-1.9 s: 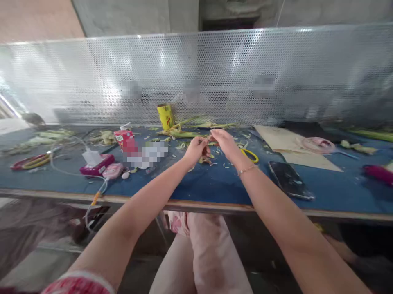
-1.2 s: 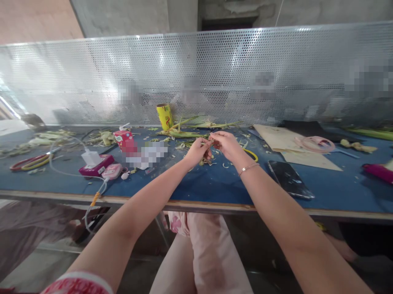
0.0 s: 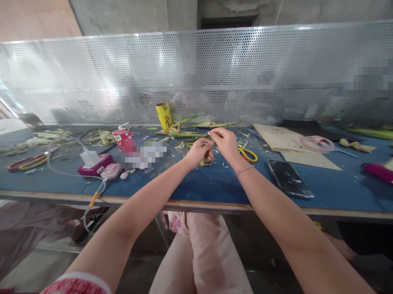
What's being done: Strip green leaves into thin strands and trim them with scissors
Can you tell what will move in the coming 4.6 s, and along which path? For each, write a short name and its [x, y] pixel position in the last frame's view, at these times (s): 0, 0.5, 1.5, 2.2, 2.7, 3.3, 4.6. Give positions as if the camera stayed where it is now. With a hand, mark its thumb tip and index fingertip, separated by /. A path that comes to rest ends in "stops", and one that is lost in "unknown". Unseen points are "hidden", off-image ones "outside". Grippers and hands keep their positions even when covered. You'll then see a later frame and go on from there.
green leaf strand: [210, 140] [209, 142] [210, 141] [207, 140] [206, 139] [206, 140] [201, 135]
left hand: [214, 141]/[211, 145] [210, 140]/[209, 145] [215, 144]/[212, 145] [209, 136]/[207, 141] [206, 136]/[205, 141] [201, 134]/[204, 139] [200, 134]/[199, 138]

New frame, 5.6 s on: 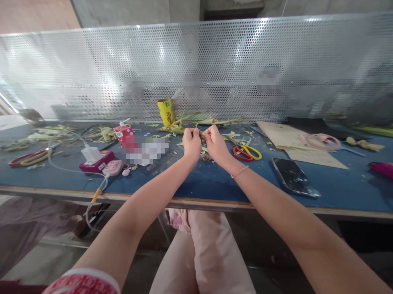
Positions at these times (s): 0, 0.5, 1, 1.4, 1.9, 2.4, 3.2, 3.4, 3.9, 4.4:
green leaf strand: [201, 134] [208, 134] [208, 134] [208, 136] [207, 137] [209, 137] [205, 139] [203, 138] [200, 140] [203, 141]
left hand: [197, 129]/[198, 134] [211, 134]/[207, 136] [209, 134]/[207, 135] [209, 136]/[208, 137] [208, 141]/[206, 141] [209, 135]/[205, 139] [203, 130]/[203, 137] [198, 130]/[198, 140] [194, 132]/[192, 142] [196, 133]/[193, 142]
right hand: [205, 134]/[207, 136] [210, 127]/[210, 130] [209, 138]/[208, 127] [210, 136]/[208, 129] [208, 139]/[209, 139] [209, 137]/[209, 136] [209, 135]/[209, 139] [210, 134]/[211, 138] [205, 140]/[209, 145] [208, 139]/[209, 144]

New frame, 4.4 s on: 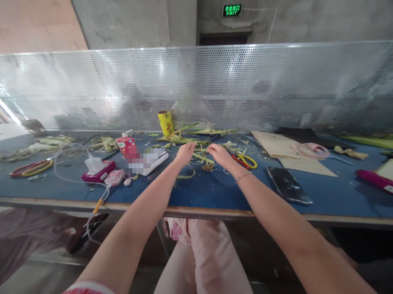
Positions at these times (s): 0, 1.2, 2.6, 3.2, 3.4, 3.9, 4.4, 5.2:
left hand: [196, 143]/[193, 152] [200, 148]/[198, 152] [205, 152]/[204, 152] [204, 150]/[203, 152] [204, 150]/[204, 152] [206, 151]/[206, 153] [205, 150]/[206, 151] [207, 148]/[206, 149]
right hand: [207, 149]/[208, 153] [206, 153]/[205, 155] [210, 145]/[209, 143] [207, 150]/[206, 152] stops

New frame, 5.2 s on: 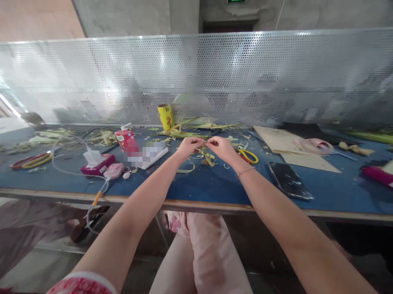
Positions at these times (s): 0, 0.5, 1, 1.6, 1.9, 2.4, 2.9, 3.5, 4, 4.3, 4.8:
left hand: [206, 142]/[206, 143] [206, 142]/[205, 141] [207, 142]/[203, 141] [205, 142]/[204, 142] [203, 143]/[204, 141] [205, 144]/[204, 143] [207, 145]/[205, 146] [195, 140]/[195, 138] stops

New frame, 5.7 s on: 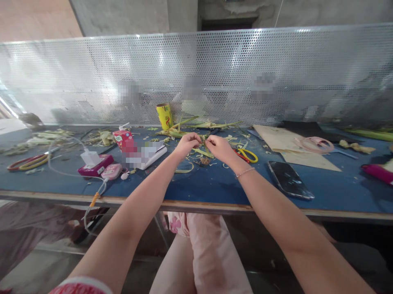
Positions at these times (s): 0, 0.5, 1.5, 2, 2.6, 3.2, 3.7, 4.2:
left hand: [199, 143]/[200, 142] [203, 137]/[200, 140] [206, 139]/[201, 141] [205, 140]/[197, 146] [207, 142]/[197, 147] [206, 139]/[198, 144] [209, 143]/[207, 138] [198, 139]/[197, 139]
right hand: [206, 142]/[210, 147] [205, 143]/[209, 149] [207, 142]/[209, 146] [205, 137]/[214, 144] [207, 136]/[216, 140] [208, 135]/[217, 139] [210, 133]/[215, 140] [222, 137]/[222, 140]

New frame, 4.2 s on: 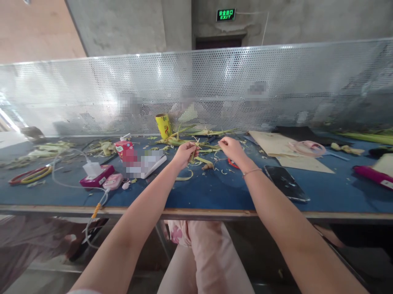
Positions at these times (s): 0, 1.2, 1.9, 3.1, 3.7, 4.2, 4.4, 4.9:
green leaf strand: [198, 149] [192, 147] [188, 144] stops
scissors with red and yellow handles: [233, 163] [228, 146] [205, 153] [200, 153] [201, 156] stops
left hand: [197, 147]/[196, 146] [191, 147]/[189, 145] [188, 145]/[186, 143] stops
right hand: [220, 145]/[219, 147] [223, 152]/[229, 152] [203, 157]/[212, 153] [198, 157]/[208, 156] stops

